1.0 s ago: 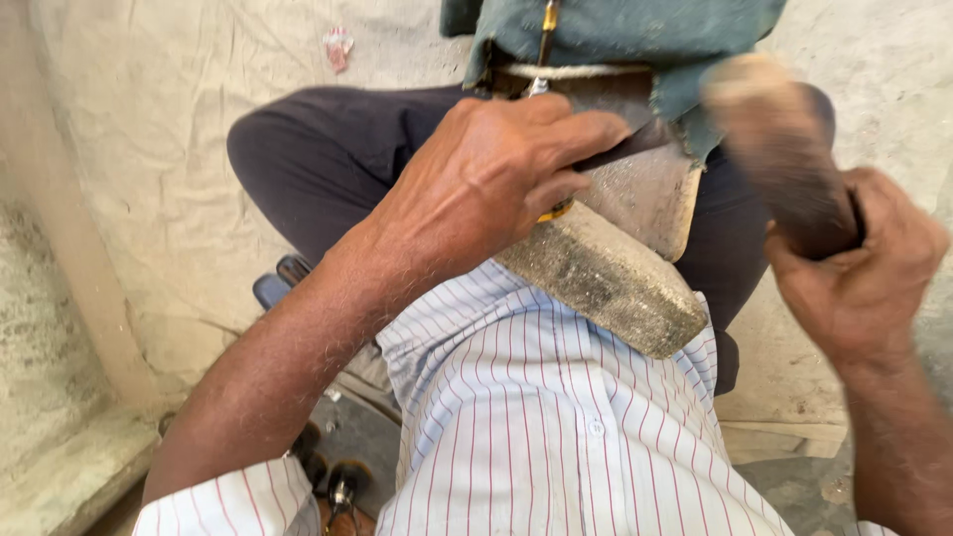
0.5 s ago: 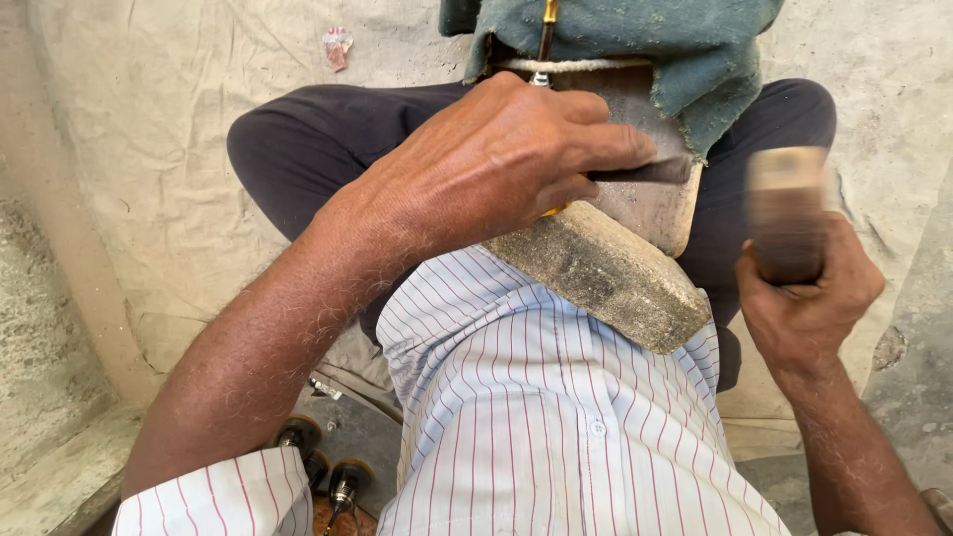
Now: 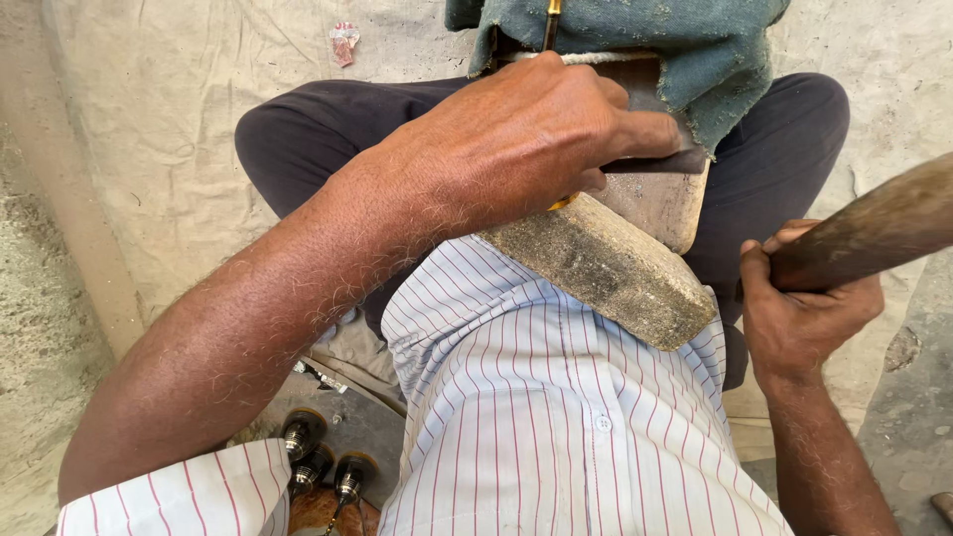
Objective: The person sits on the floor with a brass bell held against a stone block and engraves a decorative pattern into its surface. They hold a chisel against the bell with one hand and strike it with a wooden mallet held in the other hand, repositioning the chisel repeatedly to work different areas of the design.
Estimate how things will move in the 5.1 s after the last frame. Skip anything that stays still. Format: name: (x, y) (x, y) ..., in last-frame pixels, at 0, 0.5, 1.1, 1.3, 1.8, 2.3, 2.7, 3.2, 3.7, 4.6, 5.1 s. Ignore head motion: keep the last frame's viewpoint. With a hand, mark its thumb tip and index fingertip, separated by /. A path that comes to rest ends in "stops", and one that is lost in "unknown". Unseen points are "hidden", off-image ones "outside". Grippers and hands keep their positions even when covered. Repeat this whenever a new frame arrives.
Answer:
wooden mallet: (871, 231) (868, 242) (773, 85) (796, 96) (769, 170) (600, 63) (727, 65) (913, 218) (924, 269) outside (773, 11)
metal chisel: (655, 162) (607, 111) (566, 126) (600, 113) (651, 159) (506, 142) (527, 95) (627, 144) (631, 170) (479, 103) (536, 104)
engraved brass bell: (558, 149) (558, 149) (558, 149) (558, 149) (558, 149) (524, 144) (542, 139) stops
left hand: (600, 155)/(666, 132) (598, 163)/(621, 80) (573, 154)/(562, 103) (591, 160)/(588, 95) (605, 183)/(638, 127) (495, 179)/(484, 132) (526, 160)/(516, 87) (592, 180)/(654, 116) (576, 177)/(641, 147) (523, 131)/(491, 112) (558, 150)/(525, 94)
right hand: (751, 248)/(777, 246) (772, 229)/(802, 229) (893, 125)/(907, 126) (885, 158)/(895, 138) (759, 229)/(782, 219) (553, 178)/(593, 95) (643, 169)/(706, 137) (768, 253)/(796, 255) (797, 244)/(843, 240) outside (931, 14)/outside

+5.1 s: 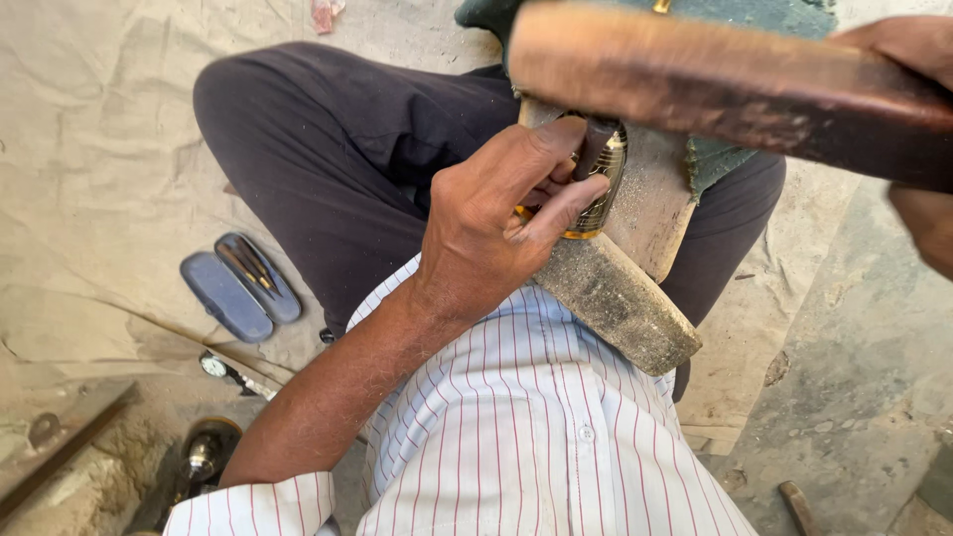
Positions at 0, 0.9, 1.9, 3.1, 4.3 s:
wooden mallet: (737, 89) (861, 279) (767, 267) (876, 92) (896, 158)
metal chisel: (590, 146) (677, 184) (676, 225) (530, 150) (661, 166)
left hand: (599, 191)/(583, 135) (635, 218)/(705, 155) (627, 216)/(697, 202) (575, 177)/(548, 141) (625, 203)/(649, 146)
right hand: (849, 123)/(869, 115) (769, 275)/(783, 276) (735, 286)/(760, 279) (885, 172)/(893, 128) (874, 195)/(878, 185)

